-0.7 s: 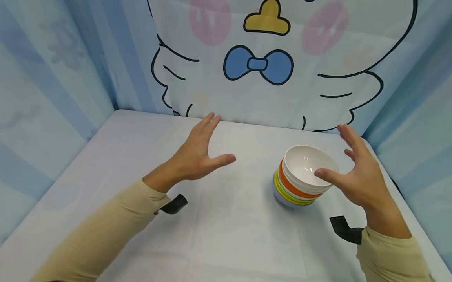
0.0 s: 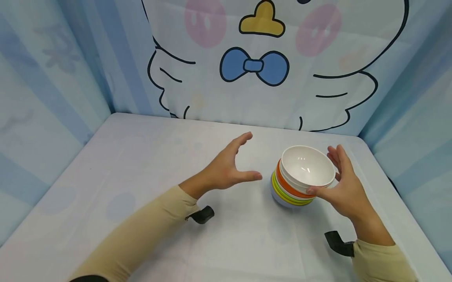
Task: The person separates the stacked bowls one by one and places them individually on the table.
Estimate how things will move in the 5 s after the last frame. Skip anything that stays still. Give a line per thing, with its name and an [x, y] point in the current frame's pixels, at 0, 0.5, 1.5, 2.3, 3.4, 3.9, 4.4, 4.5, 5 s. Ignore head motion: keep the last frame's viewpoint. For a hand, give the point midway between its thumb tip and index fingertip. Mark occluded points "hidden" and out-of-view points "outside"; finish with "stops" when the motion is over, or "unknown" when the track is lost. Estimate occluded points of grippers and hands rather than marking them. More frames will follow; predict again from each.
white bowl: [308, 166] [308, 166] [310, 167] [311, 167] [283, 128] [236, 117] [211, 116] [207, 118] [194, 123]
left hand: [257, 153] [268, 158] [305, 161] [306, 161] [277, 127] [234, 116] [209, 116] [205, 118] [191, 123]
right hand: [321, 163] [314, 168] stops

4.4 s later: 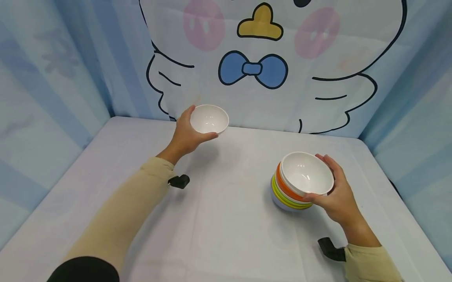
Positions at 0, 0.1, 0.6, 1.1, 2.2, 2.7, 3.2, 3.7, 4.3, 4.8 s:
white bowl: [210, 120] [206, 122] [192, 126] [190, 128] [185, 126] stops
left hand: [208, 119] [204, 121] [190, 126] [187, 128] [182, 128] [182, 128] [182, 123] [219, 119] [274, 151] [296, 161]

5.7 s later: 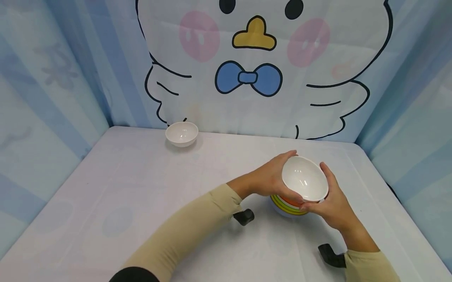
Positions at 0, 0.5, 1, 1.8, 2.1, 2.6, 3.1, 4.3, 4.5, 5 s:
white bowl: [305, 179] [306, 177] [303, 162] [275, 136] [256, 132] [229, 132] [220, 137] [215, 132] stops
left hand: [301, 172] [302, 170] [297, 158] [270, 134] [252, 130] [226, 131] [216, 136] [217, 140] [219, 141] [222, 143]

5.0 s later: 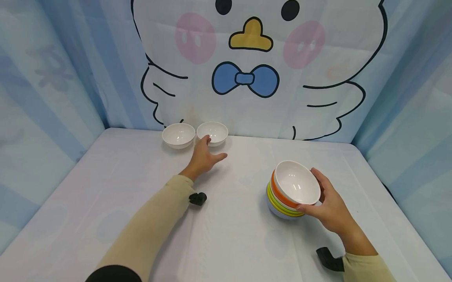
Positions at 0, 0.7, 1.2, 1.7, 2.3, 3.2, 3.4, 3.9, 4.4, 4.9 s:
white bowl: [297, 183] [297, 183] [297, 183] [297, 183] [297, 183] [300, 183] [300, 183] [300, 180] [291, 163] [241, 152]
left hand: [219, 144] [220, 145] [228, 145] [263, 159] [288, 173] [294, 179] [295, 178] [295, 174] [284, 159] [238, 150]

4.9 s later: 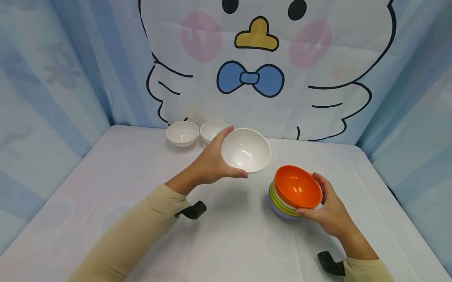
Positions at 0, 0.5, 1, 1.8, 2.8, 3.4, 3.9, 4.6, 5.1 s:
white bowl: [246, 151] [200, 153] [175, 162] [172, 160] [175, 156] stops
left hand: [242, 149] [198, 152] [172, 160] [169, 160] [172, 157] [174, 151] [206, 154] [267, 175] [291, 182]

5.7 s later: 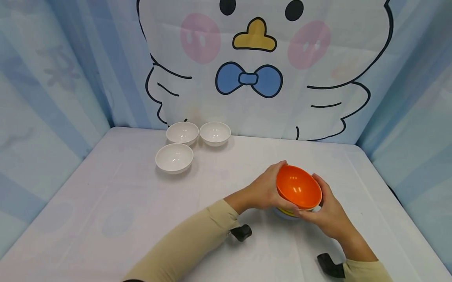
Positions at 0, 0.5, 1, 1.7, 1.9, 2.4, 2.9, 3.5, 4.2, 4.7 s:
orange bowl: [299, 187] [298, 185] [289, 171] [255, 154] [242, 153] [223, 154] [220, 157] stops
left hand: [293, 182] [293, 180] [284, 169] [252, 155] [240, 153] [221, 153] [218, 156] [218, 158] [217, 158] [222, 152]

